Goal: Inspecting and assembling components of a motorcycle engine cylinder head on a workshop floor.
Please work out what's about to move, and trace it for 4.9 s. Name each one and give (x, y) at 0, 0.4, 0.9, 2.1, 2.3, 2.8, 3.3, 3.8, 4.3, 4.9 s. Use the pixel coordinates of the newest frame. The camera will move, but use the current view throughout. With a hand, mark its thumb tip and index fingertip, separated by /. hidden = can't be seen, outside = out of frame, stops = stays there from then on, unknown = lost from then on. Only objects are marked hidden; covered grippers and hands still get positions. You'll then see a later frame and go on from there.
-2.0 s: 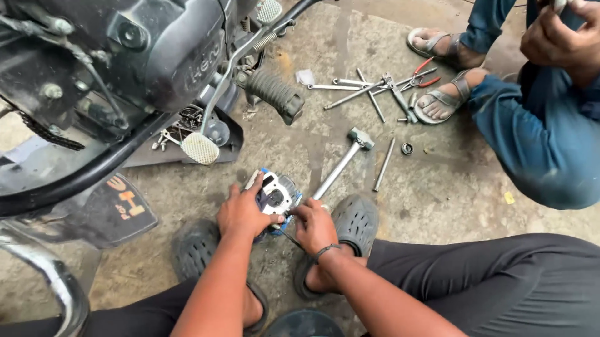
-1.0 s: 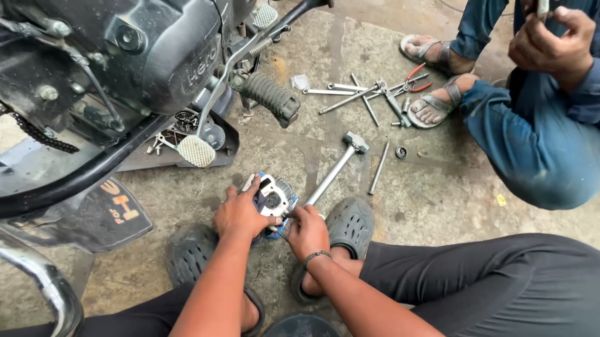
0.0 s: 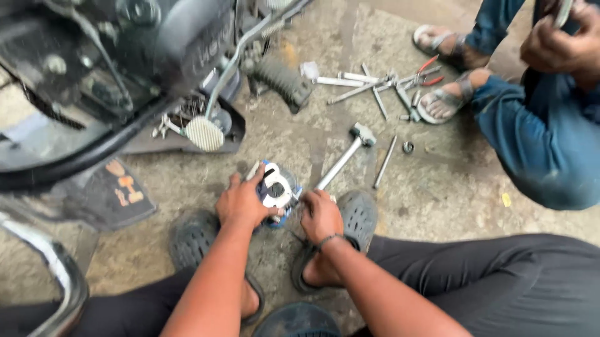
silver finned cylinder head: (277, 190) (277, 191) (277, 189) (287, 182) (294, 184) (287, 182) (288, 189) (286, 186) (295, 188) (293, 187)
dark blue rag: (261, 190) (261, 192) (264, 188) (279, 176) (289, 183) (275, 180) (275, 189) (274, 185) (286, 191) (283, 188)
left hand: (284, 214)/(263, 159) (281, 216)/(263, 162) (279, 214)/(267, 161) (290, 207)/(269, 167) (287, 210)/(279, 168) (288, 212)/(266, 166) (288, 213)/(262, 167) (288, 214)/(267, 168) (286, 217)/(278, 172) (286, 217)/(278, 168)
right hand: (307, 208)/(302, 204) (300, 201)/(295, 198) (301, 201)/(292, 193) (311, 198)/(300, 193) (313, 199)/(304, 194) (306, 204)/(304, 200) (302, 206)/(301, 202) (296, 207)/(294, 203) (306, 206)/(301, 201) (308, 207)/(302, 202)

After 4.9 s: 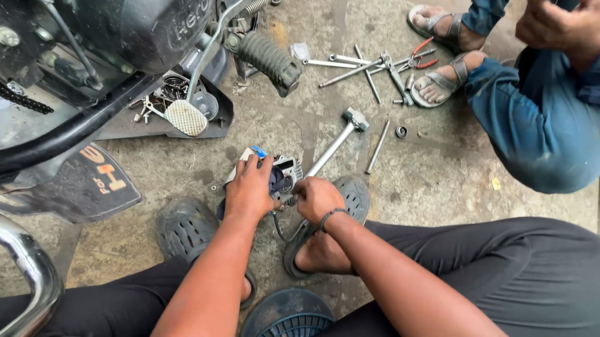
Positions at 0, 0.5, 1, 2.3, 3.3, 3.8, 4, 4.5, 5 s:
silver finned cylinder head: (286, 178) (289, 183) (288, 183) (287, 181) (259, 176) stops
dark blue rag: (276, 179) (276, 184) (274, 184) (272, 182) (236, 181) stops
red-handled screwdriver: (294, 194) (299, 197) (300, 194) (292, 201) (275, 195) (273, 193) (271, 193) stops
left hand: (278, 208)/(270, 158) (280, 212)/(272, 165) (279, 212)/(268, 164) (279, 209)/(267, 160) (258, 205)/(237, 156) stops
right hand: (302, 198)/(296, 193) (303, 201)/(297, 195) (301, 197)/(297, 192) (295, 201)/(292, 196) (280, 198)/(269, 189) (281, 196)/(268, 190) (278, 196)/(266, 190) (272, 199)/(263, 192) (272, 197)/(263, 189)

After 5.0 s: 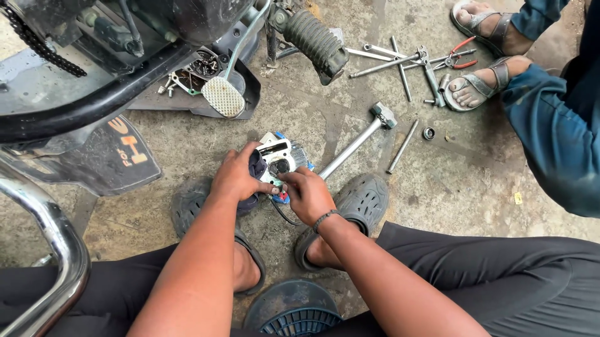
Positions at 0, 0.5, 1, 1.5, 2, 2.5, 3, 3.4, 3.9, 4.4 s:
silver finned cylinder head: (279, 165) (281, 164) (280, 167) (283, 167) (280, 168) (279, 176) (272, 180) (262, 181) (279, 176) (283, 177)
dark blue rag: (256, 165) (258, 164) (257, 167) (258, 167) (255, 167) (251, 165) (286, 164) (278, 156) (260, 179) (251, 177)
red-handled screwdriver: (284, 184) (287, 186) (284, 187) (284, 187) (281, 185) (301, 174) (320, 163) stops
left hand: (274, 195)/(257, 143) (275, 195)/(256, 143) (275, 196)/(257, 144) (274, 195)/(254, 141) (271, 197)/(252, 145) (269, 190)/(246, 146) (266, 148)/(260, 154) (261, 210)/(242, 154) (260, 207)/(243, 159) (258, 209)/(239, 166)
right hand: (288, 188)/(280, 179) (293, 189)/(284, 180) (290, 190)/(281, 180) (288, 188)/(279, 178) (284, 188)/(276, 177) (322, 192)/(330, 182) (291, 165)/(301, 166) (279, 184)/(272, 168) (293, 195)/(282, 178) (294, 205)/(271, 187)

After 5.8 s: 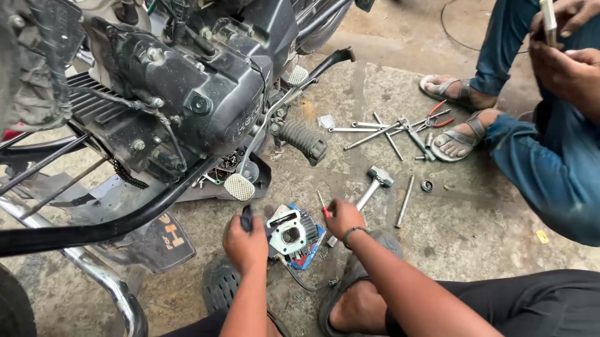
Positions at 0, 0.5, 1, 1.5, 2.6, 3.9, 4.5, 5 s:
silver finned cylinder head: (292, 235) (292, 235) (301, 231) (295, 231) (296, 231) (296, 227) stops
dark blue rag: (247, 219) (258, 233) (272, 230) (276, 236) (281, 235) (277, 232) stops
red-handled screwdriver: (324, 208) (329, 209) (337, 220) (309, 234) (308, 227) (310, 235) (303, 249) (301, 243)
left hand: (260, 216)/(254, 222) (261, 237)/(252, 226) (289, 233)/(268, 223) (298, 252)/(268, 223) (302, 250)/(269, 221) (299, 248)/(266, 219) stops
right hand: (326, 216)/(331, 207) (332, 215)/(338, 206) (343, 215)/(343, 228) (312, 238)/(311, 234) (309, 231)/(312, 226) (308, 235)/(307, 241) (303, 235)/(301, 244) (303, 245)/(299, 235)

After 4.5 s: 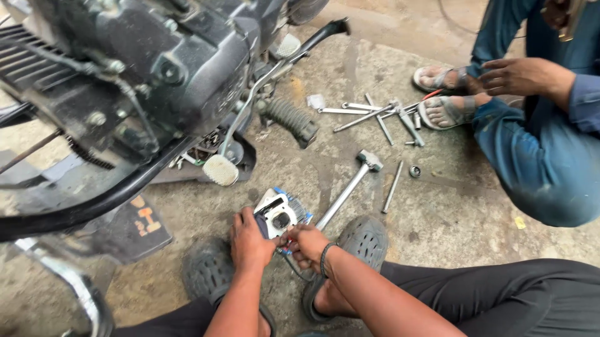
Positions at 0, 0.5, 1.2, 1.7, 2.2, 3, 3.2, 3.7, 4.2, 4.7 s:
silver finned cylinder head: (281, 219) (282, 216) (278, 216) (280, 214) (284, 213) (285, 215) (283, 216) (287, 216) (287, 210) (295, 215)
dark blue rag: (262, 224) (263, 224) (263, 224) (266, 220) (266, 219) (267, 219) (266, 220) (271, 221) (272, 213) (285, 216)
red-handled screwdriver: (289, 243) (287, 238) (286, 223) (286, 215) (295, 222) (299, 209) (293, 216) (299, 216) (301, 209) (303, 213)
left hand: (282, 241)/(251, 214) (285, 240)/(252, 212) (284, 237)/(253, 210) (287, 238)/(254, 210) (286, 237)/(251, 205) (287, 235)/(255, 202) (288, 235)/(256, 201) (288, 237)/(258, 203) (288, 237)/(262, 201) (292, 239)/(276, 202)
right hand: (289, 229)/(287, 238) (289, 240)/(285, 230) (285, 222)/(287, 222) (286, 219)/(293, 222) (298, 227)/(294, 222) (312, 217)/(304, 213) (303, 218)/(298, 213) (306, 219)/(301, 215) (306, 220)/(300, 215) (308, 219)/(306, 216)

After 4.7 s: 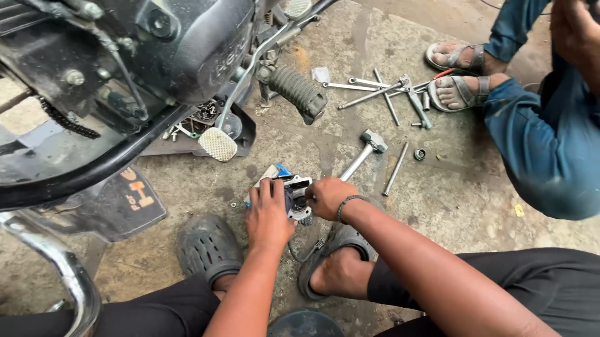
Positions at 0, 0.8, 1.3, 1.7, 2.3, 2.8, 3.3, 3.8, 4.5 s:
silver finned cylinder head: (297, 199) (299, 195) (300, 205) (294, 197) (294, 193) (296, 185) (298, 182) (298, 180) (295, 184)
dark blue rag: (287, 199) (290, 197) (292, 207) (281, 200) (286, 196) (288, 188) (292, 185) (292, 184) (285, 184)
red-handled screwdriver: (306, 198) (309, 194) (310, 205) (310, 201) (306, 193) (320, 197) (311, 197) (305, 182) (313, 187)
left hand: (293, 224)/(278, 184) (293, 222)/(283, 183) (292, 221)/(284, 183) (292, 219)/(271, 184) (293, 215)/(274, 179) (301, 205)/(274, 169) (303, 203)/(276, 166) (303, 206)/(279, 165) (298, 204)/(273, 166)
right hand: (311, 204)/(308, 201) (310, 205)/(309, 201) (315, 210)/(313, 207) (315, 208)/(312, 204) (318, 201)/(312, 197) (317, 199)/(313, 187) (316, 196)/(310, 186) (322, 192)/(308, 185) (318, 188)/(310, 184)

